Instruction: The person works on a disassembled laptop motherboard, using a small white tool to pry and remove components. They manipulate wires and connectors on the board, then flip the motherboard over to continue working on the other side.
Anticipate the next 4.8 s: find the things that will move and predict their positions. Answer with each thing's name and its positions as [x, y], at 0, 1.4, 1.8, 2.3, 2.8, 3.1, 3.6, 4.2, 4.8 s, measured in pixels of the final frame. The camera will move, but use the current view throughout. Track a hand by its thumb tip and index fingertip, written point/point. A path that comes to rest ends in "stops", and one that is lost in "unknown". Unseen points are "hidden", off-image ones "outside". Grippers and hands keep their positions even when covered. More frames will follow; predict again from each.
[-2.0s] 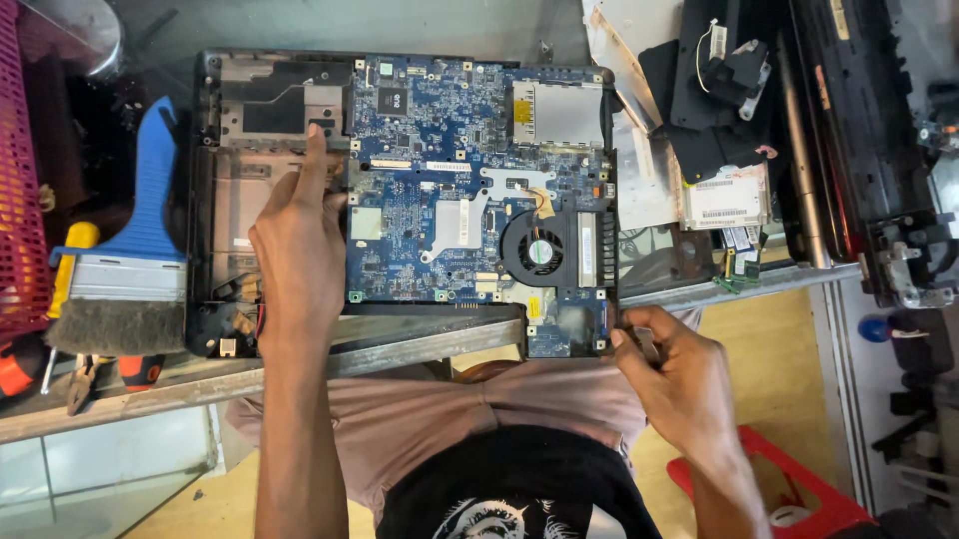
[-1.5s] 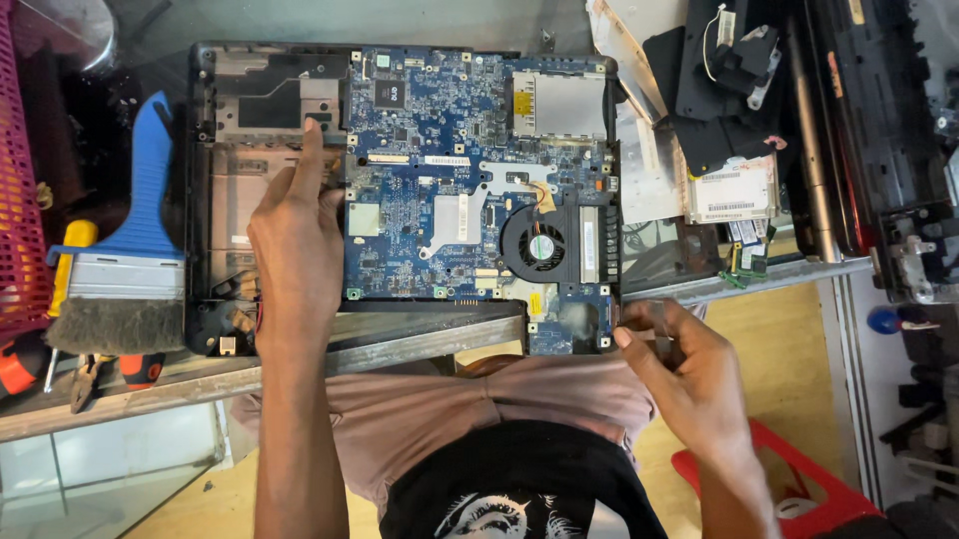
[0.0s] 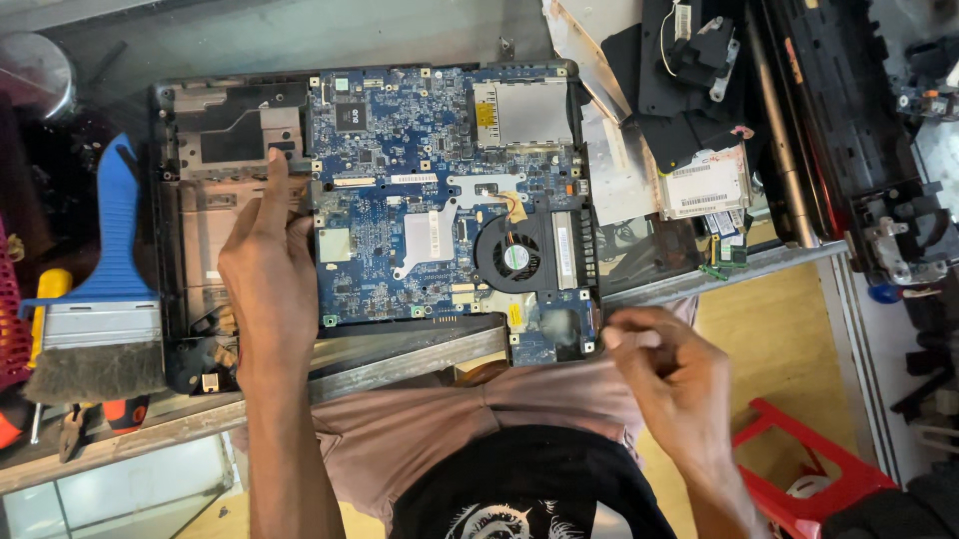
thin silver metal tool: hidden [675, 323] [625, 199] [673, 174] [604, 118] [614, 127] [664, 165] [588, 123] [623, 172]
left hand: [294, 225]/[272, 152] [293, 225]/[274, 152] [304, 215]/[277, 155] [307, 214]/[276, 155] [307, 214]/[275, 153] [307, 215]/[275, 157] [313, 223]/[290, 160] [302, 222]/[284, 157] [299, 225]/[283, 163]
right hand: [617, 342]/[613, 327] [630, 330]/[642, 296] [592, 217]/[600, 199] [640, 184]/[620, 193] [598, 153]/[592, 145] [590, 159]/[586, 161] [643, 197]/[636, 183] [587, 153]/[590, 116] [623, 194]/[633, 135]

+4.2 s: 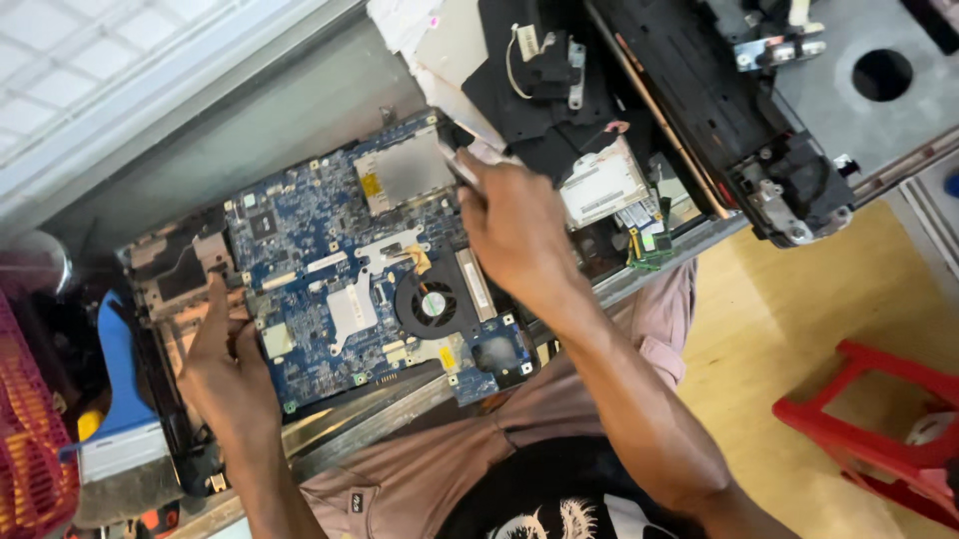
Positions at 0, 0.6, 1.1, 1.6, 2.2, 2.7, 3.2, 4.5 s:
blue laptop motherboard: [367, 266] [369, 272] [363, 275] [357, 280] [344, 293] [319, 303] [310, 302] [317, 296]
thin silver metal tool: [458, 165] [483, 208] [375, 401] [394, 402] [398, 425] [392, 426] [393, 429] [408, 420]
left hand: [247, 333]/[212, 287] [248, 335]/[213, 292] [245, 332]/[205, 289] [249, 327]/[204, 289] [234, 349]/[195, 304] [316, 460]/[301, 431] [332, 452]/[306, 420] [224, 439]/[235, 435]
right hand: [464, 193]/[462, 156] [490, 228]/[482, 172] [400, 406]/[372, 329] [392, 379]/[364, 339] [383, 380]/[351, 351] [383, 379]/[330, 355] [388, 382]/[328, 366] [408, 370]/[341, 371]

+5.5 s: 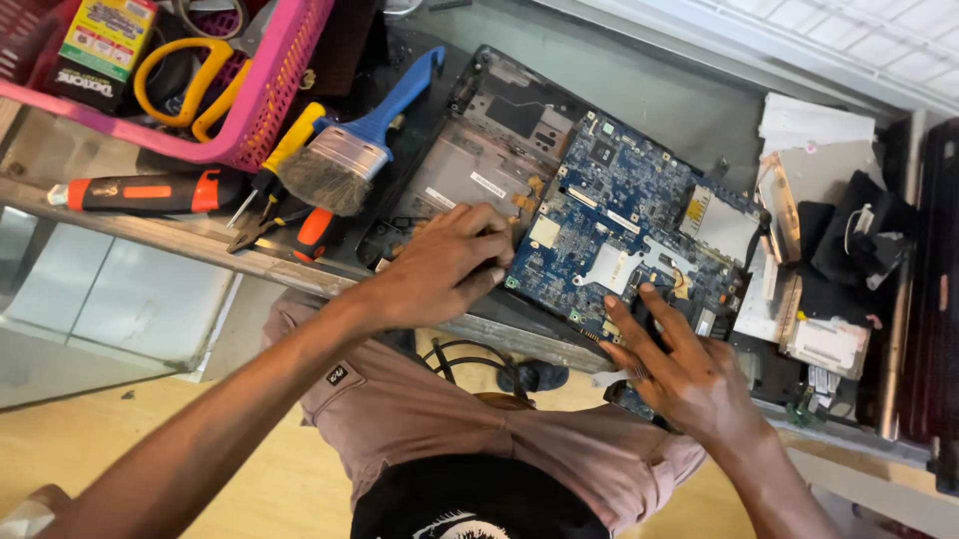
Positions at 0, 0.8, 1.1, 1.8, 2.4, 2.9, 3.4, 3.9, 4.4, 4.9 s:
thin silver metal tool: hidden hidden hidden [614, 382] [614, 382] [614, 380] [595, 373] [524, 310] [529, 307] [605, 366]
left hand: [499, 279]/[500, 277] [511, 279]/[496, 289] [511, 276]/[488, 287] [509, 272]/[483, 282] [505, 267]/[495, 281] [509, 277]/[498, 283] [488, 288]/[481, 278] [480, 259]/[475, 257] [490, 282]/[498, 275] [433, 225]/[459, 221]
right hand: [610, 354]/[608, 311] [613, 359]/[612, 309] [611, 358]/[615, 309] [610, 356]/[619, 307] [609, 356]/[618, 308] [611, 353]/[616, 308] [578, 323]/[582, 290] [524, 292]/[514, 259] [518, 293]/[520, 251] [672, 385]/[669, 348]

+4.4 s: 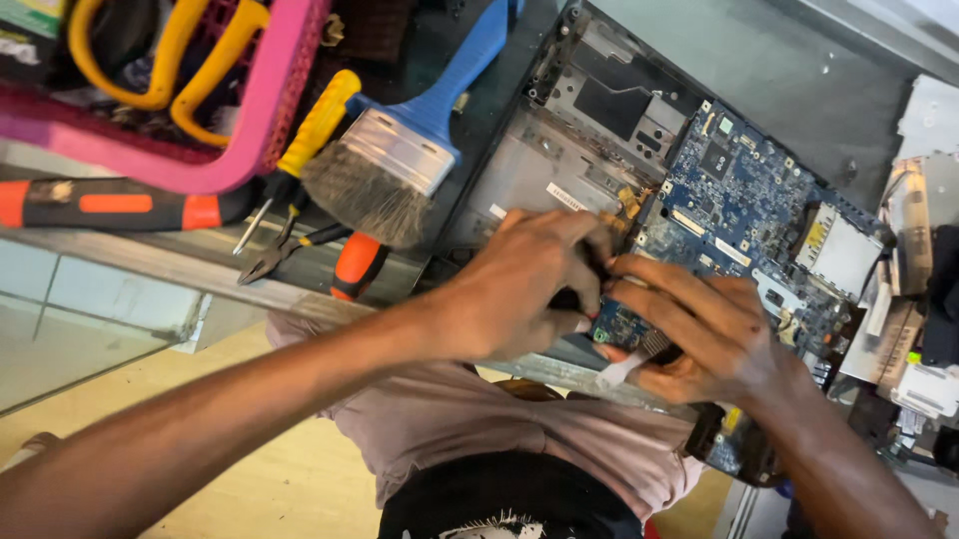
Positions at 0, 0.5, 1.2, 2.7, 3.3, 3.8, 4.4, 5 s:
blue laptop motherboard: [742, 266] [743, 286] stops
thin silver metal tool: [629, 364] [704, 426] [790, 497] [847, 471] [571, 397] [506, 352] [492, 344] [722, 379]
left hand: [580, 328]/[591, 320] [551, 296]/[590, 296] [604, 356]/[622, 329] [482, 388]/[477, 366] [459, 345]/[469, 347] [462, 350]/[460, 335] [463, 356]/[455, 344] [469, 355]/[461, 342]
right hand: [612, 340]/[620, 289] [827, 497]/[831, 454] [745, 501]/[777, 421] [818, 455]/[824, 449] [578, 417]/[565, 412] [551, 372]/[524, 355] [563, 377]/[508, 332] [740, 388]/[728, 374]

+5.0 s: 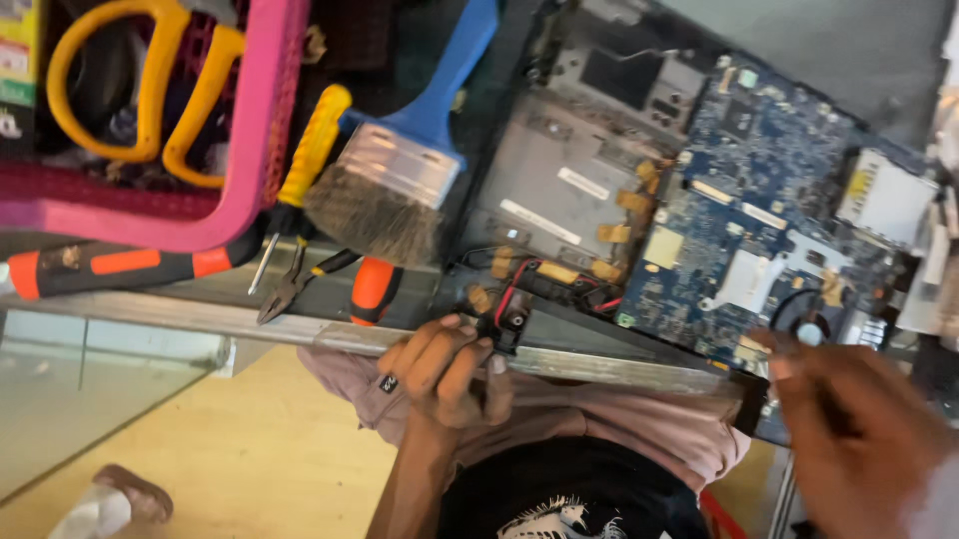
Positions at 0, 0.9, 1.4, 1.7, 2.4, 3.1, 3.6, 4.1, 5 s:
blue laptop motherboard: [779, 252] [779, 256] [748, 248] [748, 250] [745, 252] [735, 241] [743, 243] [727, 242] [730, 242]
black laptop bottom case: [577, 172] [577, 172] [577, 172] [577, 172] [576, 163] [571, 160] [574, 157] [569, 167] [520, 138]
thin silver metal tool: [761, 352] [899, 361] [901, 357] [905, 369] [909, 380] [907, 377] [901, 377] [899, 374] [879, 366]
left hand: [491, 359]/[481, 346] [717, 243]/[728, 195] [684, 262]/[750, 235] [685, 267]/[734, 241] [823, 320]/[831, 270] [860, 376]/[892, 373] [866, 375]/[896, 376] [884, 313]/[956, 301] [701, 159]/[708, 146]
right hand: [781, 360]/[767, 346] [879, 368]/[847, 349] [895, 372]/[854, 348] [896, 386]/[868, 346] [894, 399]/[922, 352] [889, 384]/[904, 350] [889, 387]/[899, 351] [894, 386]/[897, 349] [875, 368]/[859, 354]

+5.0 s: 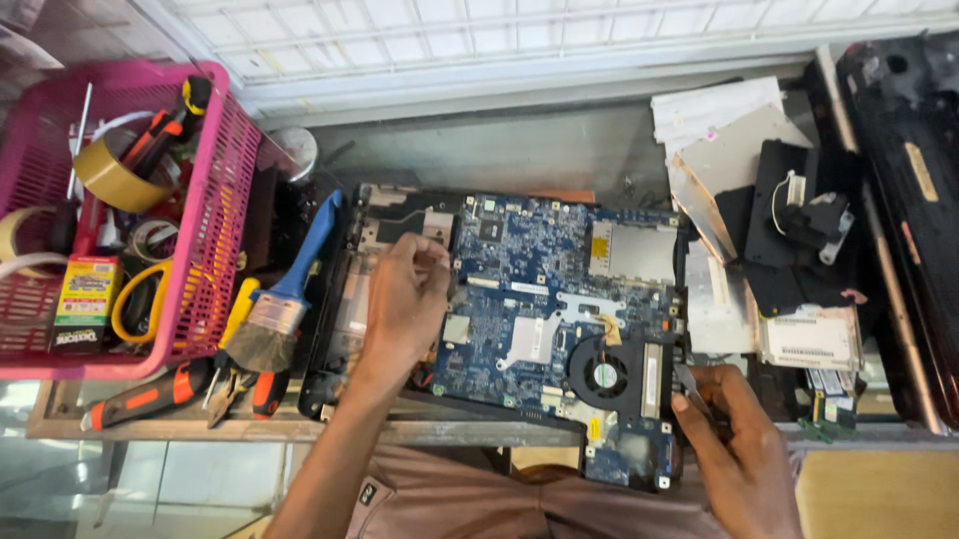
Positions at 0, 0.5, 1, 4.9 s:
blue laptop motherboard: [557, 314] [577, 310] [561, 324] [532, 367]
black laptop bottom case: [363, 281] [380, 279] [375, 262] [358, 282]
thin silver metal tool: [694, 394] [712, 395] [703, 411] hidden
left hand: [443, 268]/[449, 259] [460, 256]/[472, 243] [456, 266]/[467, 243] [610, 189]/[600, 207]
right hand: [679, 396]/[684, 387] [697, 408]/[710, 394] [686, 406]/[689, 395] [663, 467]/[678, 438]

